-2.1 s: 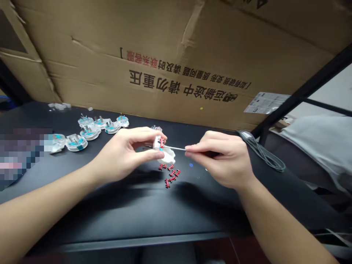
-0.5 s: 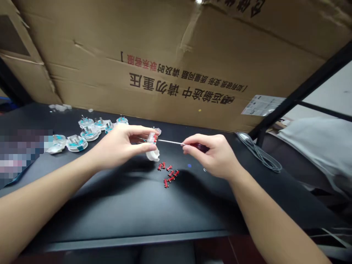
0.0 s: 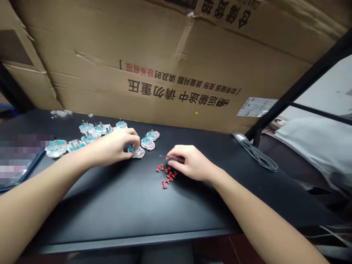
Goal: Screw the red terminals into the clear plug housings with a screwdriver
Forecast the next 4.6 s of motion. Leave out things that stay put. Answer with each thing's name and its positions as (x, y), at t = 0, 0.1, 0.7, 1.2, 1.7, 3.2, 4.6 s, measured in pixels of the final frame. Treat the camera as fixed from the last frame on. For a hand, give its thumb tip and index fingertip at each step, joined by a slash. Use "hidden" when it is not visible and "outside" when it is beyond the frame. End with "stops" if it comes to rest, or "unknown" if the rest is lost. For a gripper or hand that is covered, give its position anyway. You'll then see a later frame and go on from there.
screwdriver with red-purple handle: (172, 158) (166, 160) (156, 170) (155, 170) (165, 148) (183, 148) (188, 146)
clear and teal plug housing: (137, 151) (139, 148) (148, 140) stops
clear and teal plug housing: (111, 131) (111, 131) (111, 132) (123, 142) (154, 148) (166, 153) (166, 152)
left hand: (140, 153)/(137, 152) (141, 151)/(140, 154) (114, 133)/(113, 128) (131, 144)/(130, 140) (156, 151)/(160, 141) (170, 166)/(171, 147) (171, 163)/(170, 145)
right hand: (170, 162)/(167, 162) (167, 166)/(163, 165) (159, 170)/(157, 172) (159, 167)/(157, 170) (170, 152)/(167, 157) (170, 144)/(169, 153) (169, 146)/(167, 151)

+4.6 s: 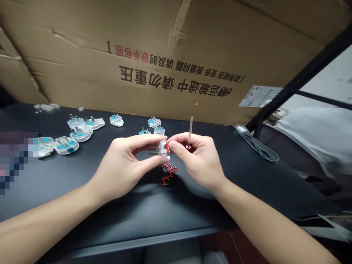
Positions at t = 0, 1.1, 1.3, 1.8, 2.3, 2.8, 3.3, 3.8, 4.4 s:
screwdriver with red-purple handle: (189, 141) (189, 129) (176, 137) (175, 141) (184, 138) (183, 135) (185, 138) (191, 139) (194, 138)
clear and teal plug housing: (164, 150) (163, 150) (163, 152) (164, 154) (154, 144) (158, 150) (157, 149) (155, 143) (153, 144)
small red terminal: (168, 147) (161, 143) (158, 140) (160, 143) (157, 139) (156, 140) (157, 140) (156, 138) (155, 137)
left hand: (170, 161)/(168, 140) (167, 153)/(167, 139) (162, 151)/(165, 136) (162, 157)/(167, 140) (160, 152)/(162, 138) (160, 147)/(163, 137) (162, 149)/(165, 139) (162, 149)/(163, 140) (159, 149)/(161, 137)
right hand: (168, 142)/(165, 147) (183, 135)/(174, 141) (183, 140)/(175, 143) (179, 141)/(170, 141) (192, 137)/(186, 139) (192, 137)/(183, 138) (193, 139)/(187, 139) (194, 140)/(197, 136) (196, 137)/(203, 129)

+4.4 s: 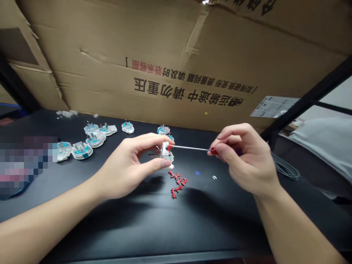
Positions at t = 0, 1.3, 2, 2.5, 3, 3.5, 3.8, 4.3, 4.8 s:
screwdriver with red-purple handle: (209, 150) (191, 152) (199, 195) (196, 191) (195, 162) (194, 155) (193, 155) (201, 153) (207, 154)
clear and teal plug housing: (167, 154) (169, 163) (183, 193) (185, 189) (184, 181) (174, 170) (173, 170) (162, 149) (164, 147)
small red terminal: (169, 147) (174, 153) (183, 170) (183, 168) (182, 164) (169, 149) (170, 150) (163, 143) (163, 145)
left hand: (173, 160)/(175, 147) (177, 158)/(179, 161) (187, 177)/(192, 185) (186, 178)/(195, 181) (186, 174)/(188, 173) (171, 154)/(180, 153) (173, 154)/(179, 156) (163, 150)/(164, 139) (166, 154)/(168, 138)
right hand: (211, 150)/(218, 141) (195, 154)/(192, 153) (192, 171)/(184, 170) (188, 172)/(183, 169) (191, 168)/(188, 157) (201, 155)/(190, 151) (199, 156)/(189, 151) (205, 154)/(209, 151) (209, 152)/(219, 145)

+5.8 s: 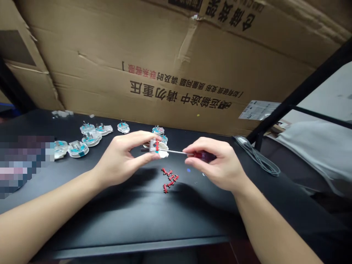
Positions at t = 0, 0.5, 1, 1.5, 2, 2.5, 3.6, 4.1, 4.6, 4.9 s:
screwdriver with red-purple handle: (188, 153) (177, 148) (161, 165) (160, 166) (166, 158) (176, 151) (192, 159) (192, 159) (186, 155) (183, 138)
clear and teal plug housing: (158, 148) (143, 155) (146, 153) (151, 148) stops
clear and teal plug housing: (123, 128) (123, 128) (123, 128) (125, 129) (129, 140) (125, 148) (173, 160) (169, 161) stops
small red terminal: hidden hidden hidden hidden (169, 161) (173, 152) (173, 158) (172, 156) (173, 158) (171, 155)
left hand: (160, 154)/(163, 143) (148, 161)/(150, 147) (149, 155)/(151, 154) (130, 136)/(138, 123) (122, 142)/(136, 137) (130, 151)/(132, 146) (174, 179)/(178, 154) (174, 177)/(178, 149) (174, 176)/(179, 152) (175, 169)/(176, 152)
right hand: (187, 156)/(183, 157) (181, 154)/(178, 157) (164, 171)/(162, 171) (163, 167)/(161, 170) (170, 160)/(168, 164) (175, 153)/(173, 156) (175, 156)/(172, 157) (174, 156)/(172, 157) (174, 154)/(176, 165) (185, 146)/(182, 156)

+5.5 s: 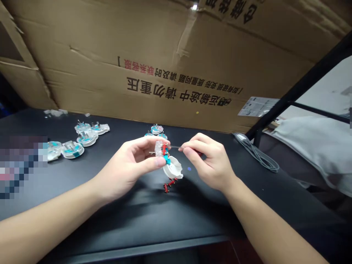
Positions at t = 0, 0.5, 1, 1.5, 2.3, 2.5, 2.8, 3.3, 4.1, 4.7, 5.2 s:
screwdriver with red-purple handle: (179, 148) (179, 147) (191, 148) (195, 146) (195, 151) (193, 149) (182, 155) (183, 192) (186, 202) (182, 174) (183, 147)
clear and teal plug housing: (168, 159) (167, 160) (157, 151) (156, 151) (156, 151) (160, 154) (156, 152) (167, 180) (172, 188) (168, 170) (166, 166)
small red terminal: (164, 150) (164, 149) (161, 145) (160, 146) (161, 145) (162, 146) (160, 152) (170, 159) (173, 169) (171, 158) (163, 147)
left hand: (169, 160)/(171, 146) (170, 159)/(171, 146) (165, 158)/(166, 146) (162, 157)/(165, 148) (163, 156)/(168, 142) (165, 156)/(170, 143) (159, 163)/(167, 153) (173, 168)/(180, 170) (177, 180)/(185, 180) (174, 165)/(178, 165) (166, 150)/(176, 144)
right hand: (185, 148)/(180, 153) (184, 148)/(178, 152) (192, 150)/(192, 150) (197, 148)/(203, 139) (196, 146)/(201, 142) (191, 151)/(194, 151) (184, 157)/(184, 165) (180, 167)/(170, 166) (182, 175)/(176, 175) (177, 164)/(168, 164) (191, 150)/(182, 148)

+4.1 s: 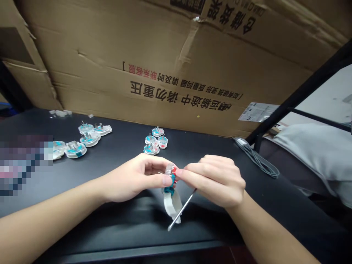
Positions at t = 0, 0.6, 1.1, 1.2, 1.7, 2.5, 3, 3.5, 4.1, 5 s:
screwdriver with red-purple handle: (186, 205) (182, 177) (183, 151) (184, 151) (186, 151) (190, 152) (195, 155) (201, 157) (201, 155) (187, 154)
clear and teal plug housing: (172, 191) (169, 173) (167, 168) (167, 168) (166, 167) (161, 156) (160, 150) (161, 153) (162, 153) (160, 158)
small red terminal: (174, 172) (171, 161) (164, 150) (164, 150) (163, 148) (163, 147) (162, 147) (163, 151) (162, 149) (162, 148)
left hand: (177, 182)/(185, 183) (174, 168)/(178, 168) (167, 153)/(177, 147) (166, 152)/(176, 146) (166, 150)/(175, 146) (168, 156)/(169, 149) (167, 160)/(167, 150) (167, 161)/(167, 151) (167, 160)/(169, 150) (164, 159)/(167, 152)
right hand: (182, 178)/(176, 178) (177, 167)/(168, 167) (191, 154)/(182, 152) (192, 154)/(184, 152) (193, 153)/(185, 152) (195, 152)/(191, 152) (197, 157)/(201, 151) (198, 159)/(208, 149) (196, 158)/(202, 154) (190, 158)/(185, 157)

